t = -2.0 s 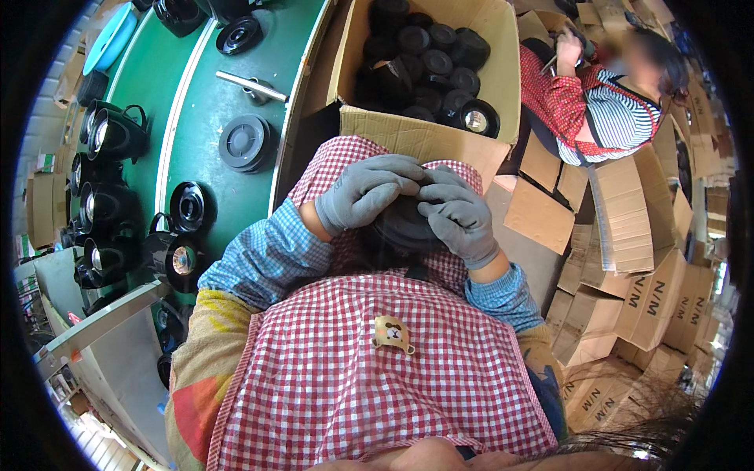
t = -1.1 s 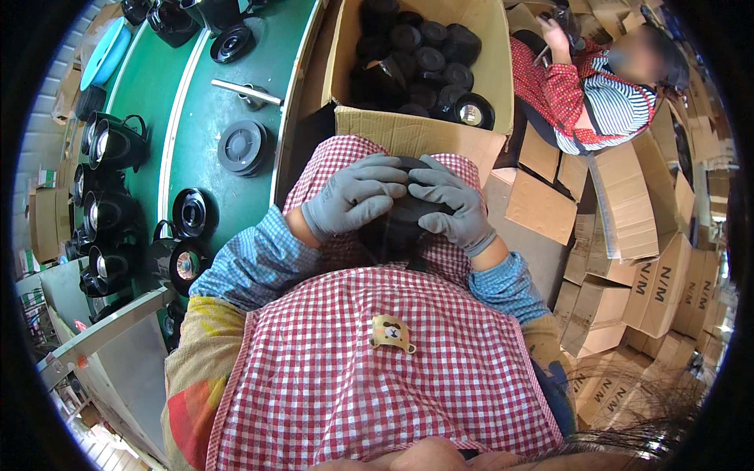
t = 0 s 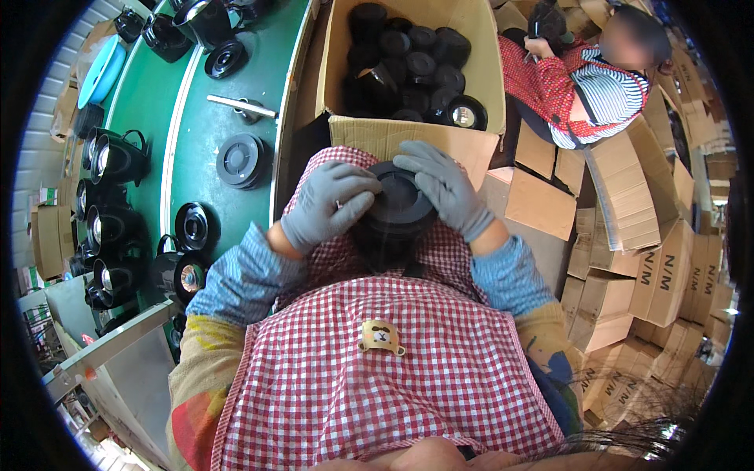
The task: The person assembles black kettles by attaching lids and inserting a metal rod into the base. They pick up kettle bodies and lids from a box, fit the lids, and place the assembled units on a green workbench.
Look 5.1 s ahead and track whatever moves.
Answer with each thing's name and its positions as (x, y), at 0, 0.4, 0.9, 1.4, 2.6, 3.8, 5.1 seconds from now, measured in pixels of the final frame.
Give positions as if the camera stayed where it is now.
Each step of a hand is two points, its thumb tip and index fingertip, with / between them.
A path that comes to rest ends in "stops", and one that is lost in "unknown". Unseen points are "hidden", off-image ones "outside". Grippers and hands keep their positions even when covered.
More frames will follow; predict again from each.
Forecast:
black kettle body with handle: (390, 233) (402, 236) (402, 239) (397, 238) (387, 217) (392, 227) (381, 226)
left hand: (368, 201)/(377, 187) (386, 221)/(393, 193) (390, 226)/(396, 202) (380, 214)/(394, 195) (416, 161)/(412, 159) (418, 181)/(422, 178) (413, 177)/(415, 174)
right hand: (413, 179)/(400, 159) (421, 186)/(400, 167) (411, 194)/(401, 159) (409, 171)/(400, 110) (353, 264)/(335, 208) (397, 255)/(364, 217) (382, 263)/(351, 226)

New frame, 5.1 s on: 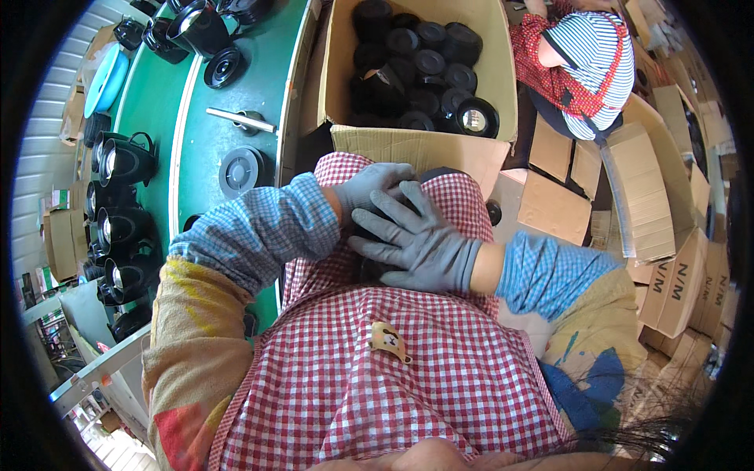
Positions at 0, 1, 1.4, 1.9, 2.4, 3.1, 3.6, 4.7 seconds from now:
black kettle body with handle: (377, 250) (397, 241) (400, 241) (419, 247) (418, 268) (415, 253) (405, 247) (405, 247)
round black plastic lid: (395, 218) (400, 209) (410, 215) (426, 238) stops
left hand: (416, 194)/(419, 188) (380, 224)/(403, 186) (383, 242)/(399, 187) (415, 268)/(418, 186) (402, 286)/(419, 207) (396, 267)/(401, 177) (329, 148)/(336, 124) (356, 140)/(389, 147)
right hand: (380, 283)/(349, 247) (408, 243)/(415, 188) (404, 258)/(417, 210) (430, 201)/(422, 98) (346, 232)/(338, 166) (526, 162)/(515, 100) (530, 252)/(547, 179) (480, 192)/(454, 164)

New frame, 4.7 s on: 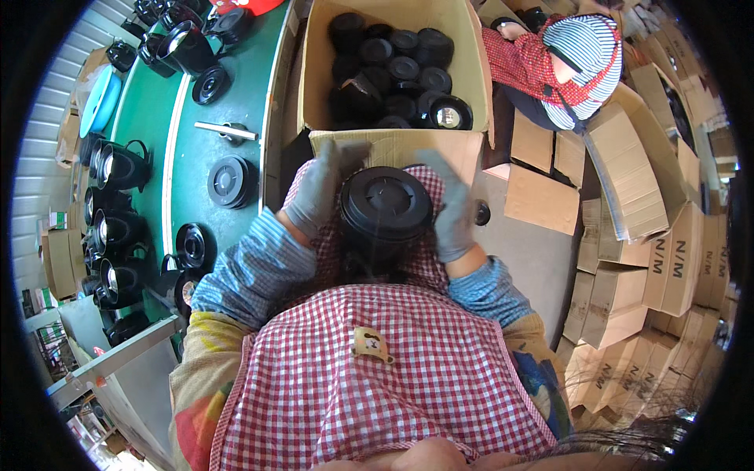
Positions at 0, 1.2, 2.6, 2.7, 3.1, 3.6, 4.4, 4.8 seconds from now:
black kettle body with handle: (383, 235) (383, 218) (390, 219) (390, 219) (390, 219) (390, 219) (386, 222) (392, 232)
round black plastic lid: (388, 200) (163, 168) (193, 184) stops
round black plastic lid: (211, 86) (211, 86) (205, 96) (212, 72) (372, 96) (401, 180) (391, 180) (405, 190)
left hand: (326, 136)/(361, 143) (132, 182)/(153, 168) (214, 117)/(211, 111) (213, 99)/(211, 94) (329, 144)/(341, 103) (374, 155)/(400, 167) (374, 189)/(398, 149) (402, 223)/(410, 141)
right hand: (449, 175)/(423, 153) (393, 213)/(386, 182) (426, 172)/(421, 155) (452, 148)/(442, 131) (411, 106)/(404, 82) (440, 200)/(412, 176) (441, 162)/(407, 151) (434, 190)/(407, 159)

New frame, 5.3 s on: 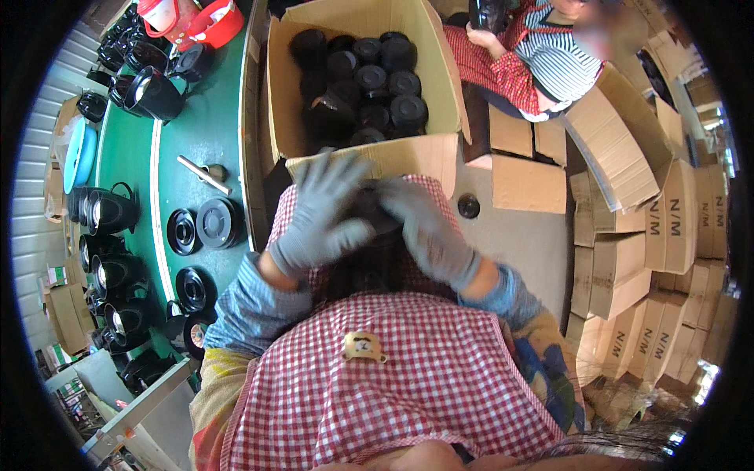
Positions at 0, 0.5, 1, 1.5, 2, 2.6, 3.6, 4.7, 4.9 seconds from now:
black kettle body with handle: (370, 253) (368, 250) (372, 260) (297, 218) (300, 231) (372, 260) (361, 272) (349, 267) (368, 254)
round black plastic lid: (371, 210) (363, 209) (364, 216) (235, 206) (295, 218) (374, 234) hidden hidden (372, 240)
left hand: (375, 221)/(357, 154) (346, 195)/(331, 144) (334, 190)/(306, 151) (235, 218)/(244, 208) (218, 222)/(249, 199) (346, 205)/(351, 196) (395, 217)/(399, 209) (409, 197)/(409, 191) (222, 153)/(228, 123)
right hand: (402, 232)/(383, 198) (412, 254)/(366, 223) (412, 249)/(371, 224) (404, 251)/(410, 173) (365, 309)/(389, 199) (392, 271)/(360, 200) (366, 290)/(328, 269) (351, 275)/(320, 255) (395, 186)/(386, 146)

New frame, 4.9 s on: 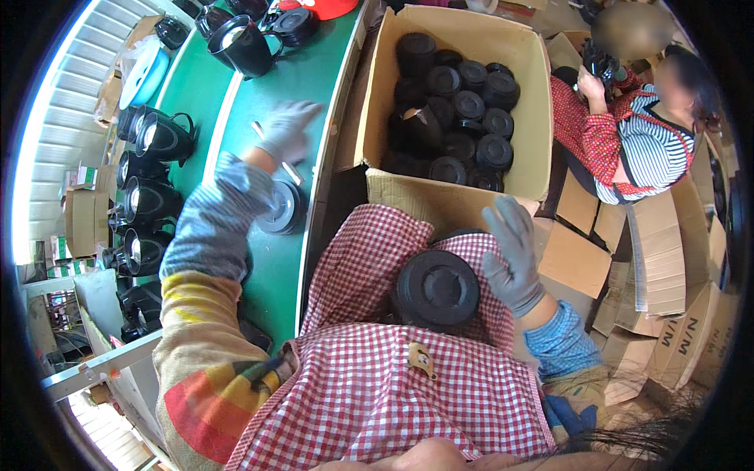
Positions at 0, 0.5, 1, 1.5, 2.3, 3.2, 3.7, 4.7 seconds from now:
black kettle body with handle: (431, 297) (431, 297) (431, 297) (431, 297) (431, 297) (407, 263) (205, 100) (201, 52)
metal T-handle wrench: (280, 159) (427, 226) (444, 277) (443, 267) (443, 250) (490, 178) (313, 133) (315, 147)
left hand: (306, 135)/(321, 106) (399, 229)/(389, 213) (430, 272)/(440, 245) (457, 237)/(461, 231) (486, 350)/(477, 329) (365, 292)/(369, 287) (186, 136)/(195, 131) (191, 91)/(176, 87)
right hand: (483, 254)/(487, 210) (446, 240)/(438, 184) (472, 303)/(472, 260) (424, 333)/(401, 268) (441, 214)/(432, 236) (506, 187)/(500, 192) (334, 132)/(342, 130) (344, 136)/(338, 106)

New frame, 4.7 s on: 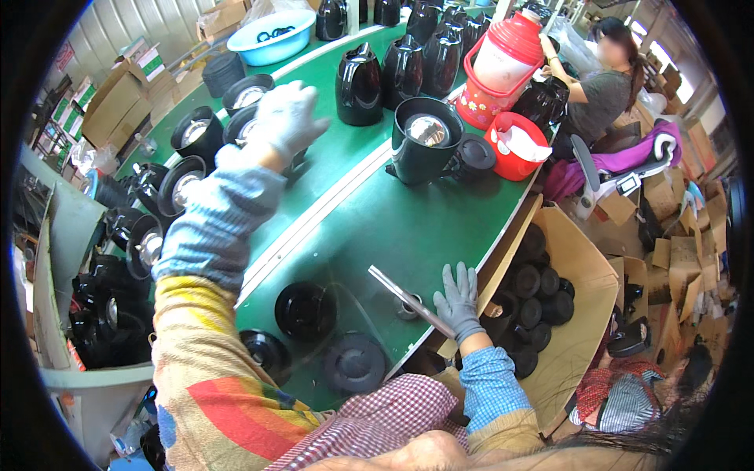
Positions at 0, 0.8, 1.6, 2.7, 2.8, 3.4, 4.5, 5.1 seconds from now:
black kettle body with handle: (262, 137) (484, 434) (434, 447) stops
stack of round black lids: (530, 369) (530, 369) (530, 369) (518, 347) (518, 348) (521, 346) (325, 263) (333, 273)
left hand: (324, 129)/(308, 103) (421, 442)/(443, 444) (471, 373)/(487, 361) (444, 336)/(463, 314) (445, 336)/(464, 314) (447, 336)/(463, 313) (290, 286)/(299, 220) (305, 250)/(312, 244)
right hand: (433, 298)/(446, 266) (538, 448)/(551, 419) (556, 395)/(556, 386) (524, 345)/(520, 350) (524, 345)/(520, 350) (521, 345)/(518, 347) (348, 279)/(364, 235) (375, 277)/(383, 249)

